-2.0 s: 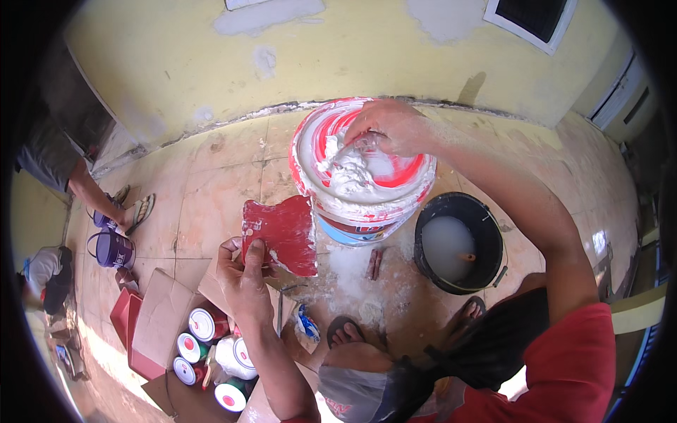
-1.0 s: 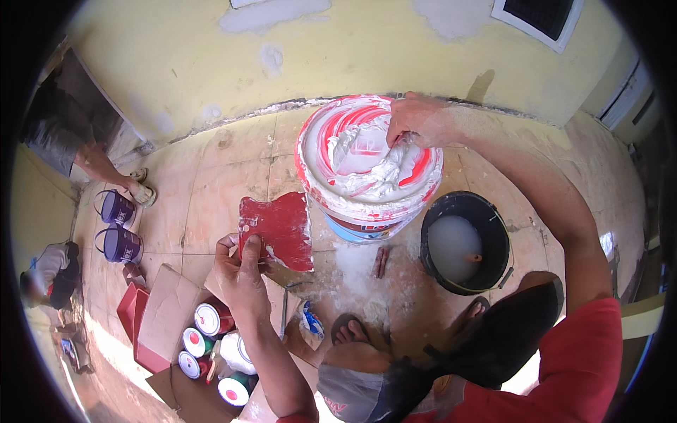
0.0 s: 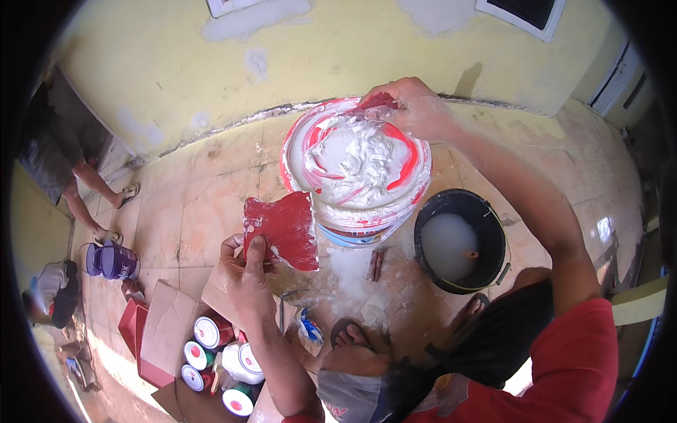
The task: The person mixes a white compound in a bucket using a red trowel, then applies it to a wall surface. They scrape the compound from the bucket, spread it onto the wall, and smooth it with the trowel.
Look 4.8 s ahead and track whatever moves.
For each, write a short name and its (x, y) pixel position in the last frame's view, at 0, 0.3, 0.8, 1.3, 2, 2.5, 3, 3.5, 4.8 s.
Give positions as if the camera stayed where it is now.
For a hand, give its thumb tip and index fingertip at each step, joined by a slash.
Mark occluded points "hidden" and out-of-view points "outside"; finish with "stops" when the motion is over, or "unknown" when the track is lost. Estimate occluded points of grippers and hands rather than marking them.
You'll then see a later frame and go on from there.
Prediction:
red plastic scraper: (282, 229) (272, 194) (267, 170) (250, 196) (254, 206) (252, 215) (263, 211) (272, 208) (280, 200)
red plastic scraper: (370, 109) (401, 101) (350, 125) (326, 134) (357, 109) (315, 154) (381, 119) (399, 125) (386, 133)
left hand: (257, 233)/(250, 234) (245, 189)/(237, 190) (247, 161)/(238, 162) (227, 190)/(220, 192) (224, 206)/(217, 207) (227, 213)/(220, 213) (237, 207)/(232, 208) (243, 207)/(236, 205) (252, 198)/(243, 197)
right hand: (382, 122)/(369, 115) (403, 97)/(406, 94) (349, 123)/(344, 111) (332, 131)/(316, 118) (347, 111)/(338, 105) (317, 153)/(302, 144) (384, 120)/(379, 112) (397, 117)/(397, 115) (385, 134)/(383, 120)

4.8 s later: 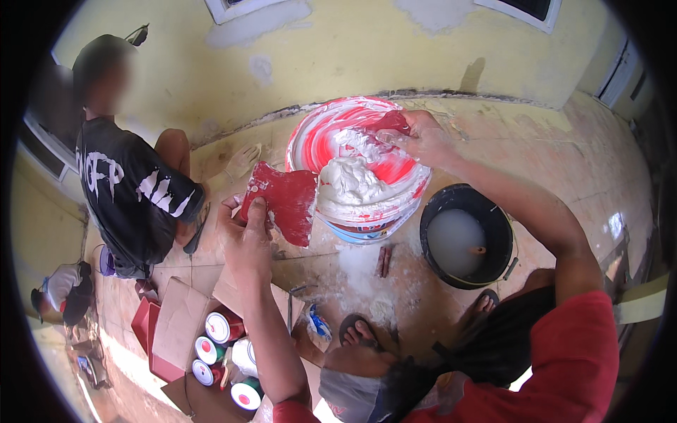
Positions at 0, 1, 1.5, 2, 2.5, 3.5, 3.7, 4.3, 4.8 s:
red plastic scraper: (284, 200) (275, 206) (270, 215) (279, 172) (324, 160) (345, 154) (346, 150) (362, 156) (347, 145)
red plastic scraper: (383, 132) (362, 199) (372, 138) (411, 130) (406, 154) (379, 125) (384, 139) (408, 158) (407, 154)
left hand: (257, 199)/(249, 197) (249, 205)/(245, 207) (244, 214)/(239, 214) (264, 168)/(252, 169) (313, 153)/(294, 149) (314, 159)/(323, 159) (331, 157)/(334, 153) (340, 164)/(341, 155) (325, 155)/(327, 147)
right hand: (382, 134)/(380, 121) (384, 195)/(360, 190) (384, 147)/(367, 133) (412, 120)/(412, 111) (398, 141)/(401, 135) (406, 146)/(386, 128) (410, 161)/(389, 144) (423, 182)/(409, 168) (434, 170)/(422, 159)

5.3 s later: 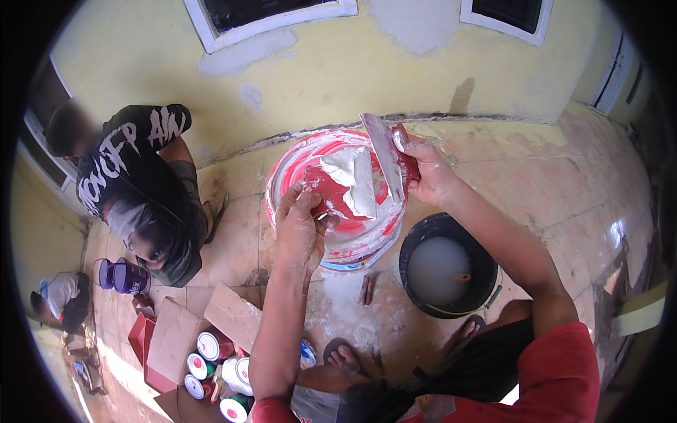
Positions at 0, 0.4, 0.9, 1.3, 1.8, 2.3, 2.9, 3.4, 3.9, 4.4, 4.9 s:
red plastic scraper: (338, 187) (335, 183) (317, 143) outside hidden hidden hidden hidden hidden hidden hidden
red plastic scraper: (390, 160) (399, 192) (475, 155) (574, 384) hidden hidden (660, 228) (641, 263) hidden hidden hidden
left hand: (314, 195)/(315, 183) (310, 191)/(311, 177) (293, 152)/(294, 135) outside unknown
right hand: (397, 137)/(383, 134) (400, 171)/(390, 169) (486, 146)/(479, 144) (589, 365)/(585, 364) unknown

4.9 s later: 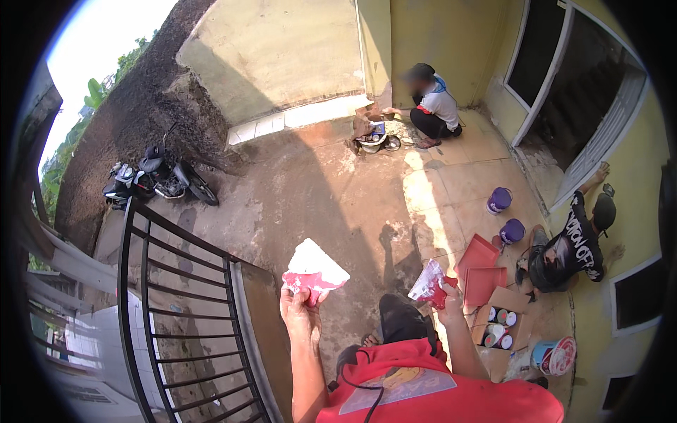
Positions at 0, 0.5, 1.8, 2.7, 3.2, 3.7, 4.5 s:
red plastic scraper: (313, 275) (277, 137) (274, 54) (285, 55) (280, 45) (266, 32) (257, 38)
red plastic scraper: (433, 286) (341, 130) (286, 46) (290, 55) (290, 38) (292, 16) (290, 17)
left hand: (305, 289)/(295, 273) (270, 142)/(266, 137) (270, 57)/(268, 56) (283, 58)/(282, 56) (277, 47)/(276, 46) (261, 34)/(263, 32) (251, 40)/(254, 37)
right hand: (442, 282)/(439, 278) (346, 124)/(345, 127) (285, 45)/(287, 46) (291, 52)/(292, 54) (293, 34)/(295, 35) (292, 23)/(292, 16) (286, 22)/(291, 17)

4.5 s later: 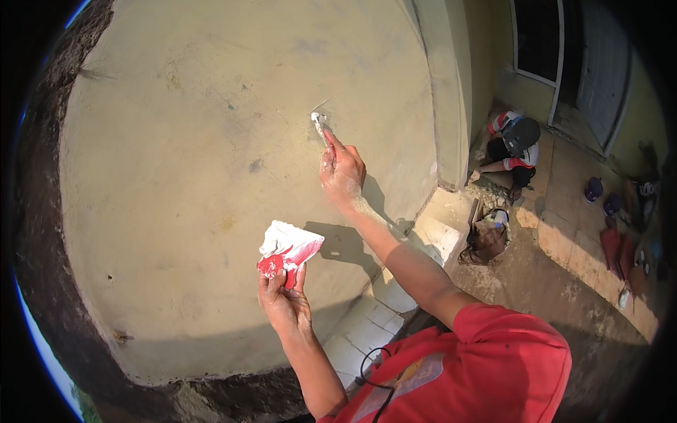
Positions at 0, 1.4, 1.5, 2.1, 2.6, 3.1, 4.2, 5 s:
red plastic scraper: (287, 253) (288, 248) (288, 248) (290, 250) (300, 247) (314, 250) (280, 262) (283, 263)
red plastic scraper: (323, 132) (319, 157) (360, 136) (303, 58) (326, 226) (345, 244) (326, 192) (348, 132)
left hand: (281, 274)/(271, 256) (281, 269)/(273, 251) (282, 269)/(274, 251) (284, 269)/(274, 254) (296, 266)/(285, 250) (315, 261)/(302, 251) (274, 284)/(263, 265) (279, 282)/(266, 266)
right hand: (323, 154)/(325, 131) (332, 175)/(329, 154) (354, 147)/(356, 141) (308, 59)/(304, 64) (344, 226)/(326, 217) (358, 240)/(355, 236) (330, 203)/(332, 189) (343, 151)/(349, 133)

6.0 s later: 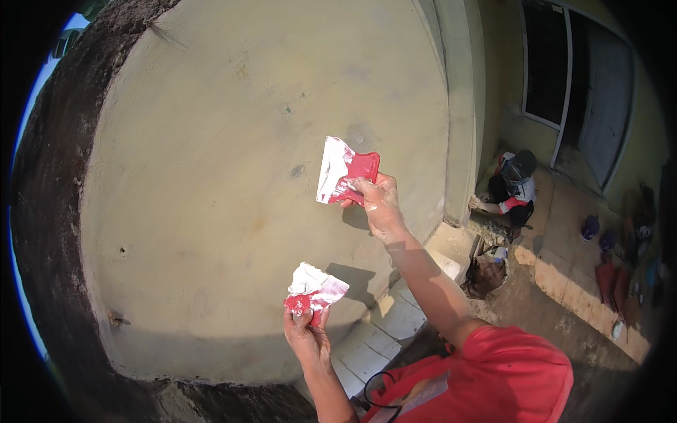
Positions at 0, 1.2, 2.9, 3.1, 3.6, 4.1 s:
red plastic scraper: (313, 293) (325, 299) (341, 285) (339, 283) (340, 284) (343, 293)
red plastic scraper: (347, 173) (385, 247) (199, 37) (200, 153) (236, 115) (215, 28)
left hand: (308, 311)/(293, 295) (318, 317)/(308, 300) (337, 300)/(326, 285) (337, 300)/(326, 286) (335, 300)/(323, 286) (342, 308)/(327, 296)
right hand: (353, 178)/(343, 177) (397, 250)/(388, 243) (211, 59)/(205, 45) (215, 153)/(193, 142) (260, 123)/(226, 107) (222, 46)/(215, 34)

